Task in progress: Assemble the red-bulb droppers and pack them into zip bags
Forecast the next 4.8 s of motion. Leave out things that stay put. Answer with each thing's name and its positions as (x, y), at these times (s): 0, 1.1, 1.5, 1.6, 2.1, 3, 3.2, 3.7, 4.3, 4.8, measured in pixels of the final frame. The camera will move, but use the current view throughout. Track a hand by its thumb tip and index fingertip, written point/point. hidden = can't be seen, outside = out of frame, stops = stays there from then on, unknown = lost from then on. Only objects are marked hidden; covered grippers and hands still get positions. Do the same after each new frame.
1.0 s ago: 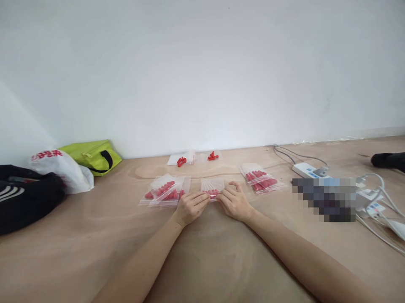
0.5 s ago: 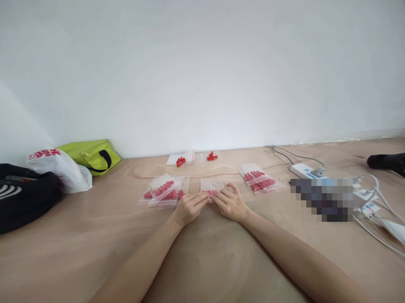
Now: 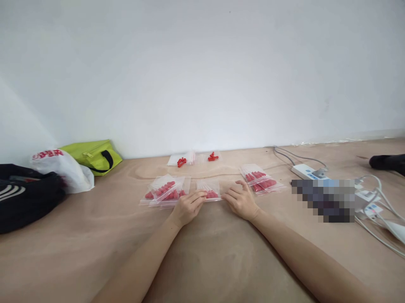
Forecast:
zip bag of red-bulb droppers: (208, 190) (187, 189) (187, 189) (187, 189) (187, 189) (187, 189) (187, 189) (187, 189) (187, 189) hidden
zip bag of red-bulb droppers: (254, 173) (220, 187) (218, 189) (218, 189) (219, 188) (218, 187) (217, 187) (218, 187) (221, 187) (201, 179)
left hand: (204, 200)/(209, 202) (204, 208)/(209, 198) (211, 205)/(215, 194) (211, 203)/(215, 195) (209, 198)/(213, 199) (212, 198)/(215, 198) (212, 198)/(214, 198) (207, 199)/(213, 200) (208, 198)/(213, 197) (198, 186)/(200, 183)
right hand: (225, 197)/(224, 200) (214, 198)/(211, 200) (229, 199)/(226, 197) (230, 197)/(228, 198) (233, 194)/(228, 195) (217, 197)/(216, 198) (216, 197)/(218, 200) (224, 197)/(222, 199) (235, 194)/(237, 198) (241, 186)/(242, 182)

